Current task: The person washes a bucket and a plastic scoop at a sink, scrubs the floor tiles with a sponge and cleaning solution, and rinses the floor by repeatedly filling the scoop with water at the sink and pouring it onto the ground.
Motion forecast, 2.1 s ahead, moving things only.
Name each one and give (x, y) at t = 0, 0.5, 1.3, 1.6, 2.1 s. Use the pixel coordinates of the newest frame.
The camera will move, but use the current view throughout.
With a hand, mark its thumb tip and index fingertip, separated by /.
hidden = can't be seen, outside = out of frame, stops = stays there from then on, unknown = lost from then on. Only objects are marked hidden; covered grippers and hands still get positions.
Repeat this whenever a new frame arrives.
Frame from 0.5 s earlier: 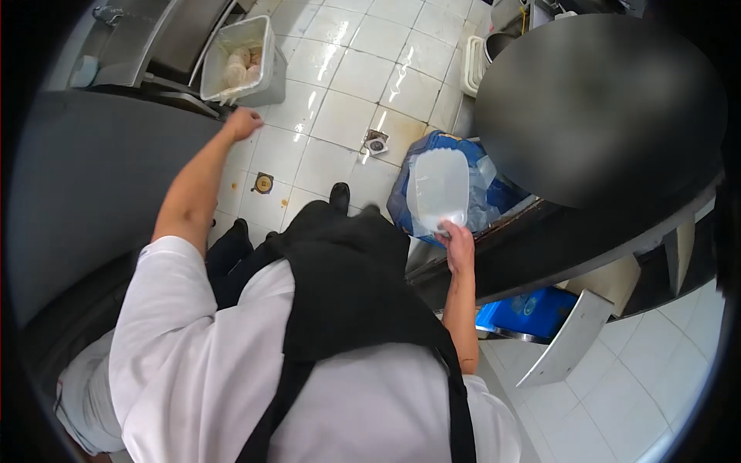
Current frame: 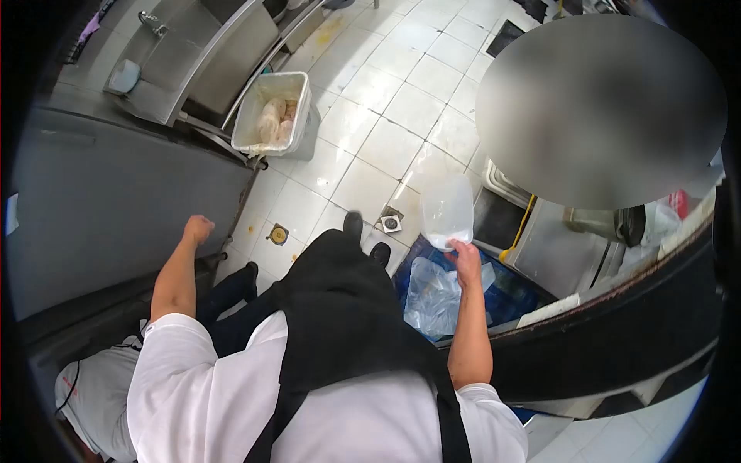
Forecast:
translucent white plastic scoop: (447, 211) (451, 169) (442, 167) (445, 168) (452, 163)
left hand: (214, 223)/(210, 225) (203, 151)/(188, 148) (226, 168)/(215, 164) (235, 153)/(226, 149) (247, 155)/(241, 154)
right hand: (454, 242)/(449, 240) (463, 194)/(458, 195) (453, 189)/(449, 191) (453, 191)/(450, 192) (462, 182)/(459, 185)

